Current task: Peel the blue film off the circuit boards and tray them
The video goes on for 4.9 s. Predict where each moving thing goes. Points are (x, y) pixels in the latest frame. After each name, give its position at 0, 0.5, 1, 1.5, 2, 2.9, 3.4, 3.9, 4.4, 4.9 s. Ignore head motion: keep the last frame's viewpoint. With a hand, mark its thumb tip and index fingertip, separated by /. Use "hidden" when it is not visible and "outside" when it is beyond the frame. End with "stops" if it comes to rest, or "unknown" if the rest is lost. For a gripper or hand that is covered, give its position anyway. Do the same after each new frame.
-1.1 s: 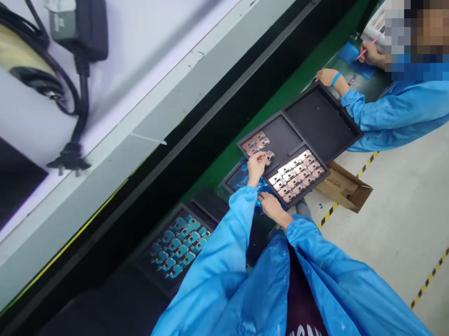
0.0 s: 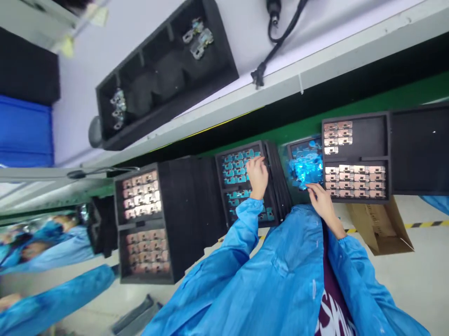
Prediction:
copper-faced circuit board: hidden (258, 174) (299, 192) (315, 190) (316, 192) (330, 159) (347, 150) stops
piece of blue film: hidden (259, 174) (299, 191) (315, 188) (318, 189) (319, 172) hidden hidden hidden hidden
left hand: (263, 165)/(268, 158) (259, 176)/(260, 172) (303, 197)/(299, 188) (314, 193)/(312, 188) (314, 195)/(314, 188) (326, 159)/(325, 158) (344, 152)/(347, 152) (311, 163)/(314, 158) (258, 192)/(249, 188) (256, 190)/(252, 187)
right hand: (310, 190)/(303, 186) (312, 197)/(306, 194) (300, 191)/(301, 187) (321, 186)/(316, 186) (322, 191)/(318, 189) (308, 179)/(307, 179) (298, 180)/(301, 183) (297, 178)/(296, 175) (290, 178)/(287, 172) (272, 188)/(269, 183)

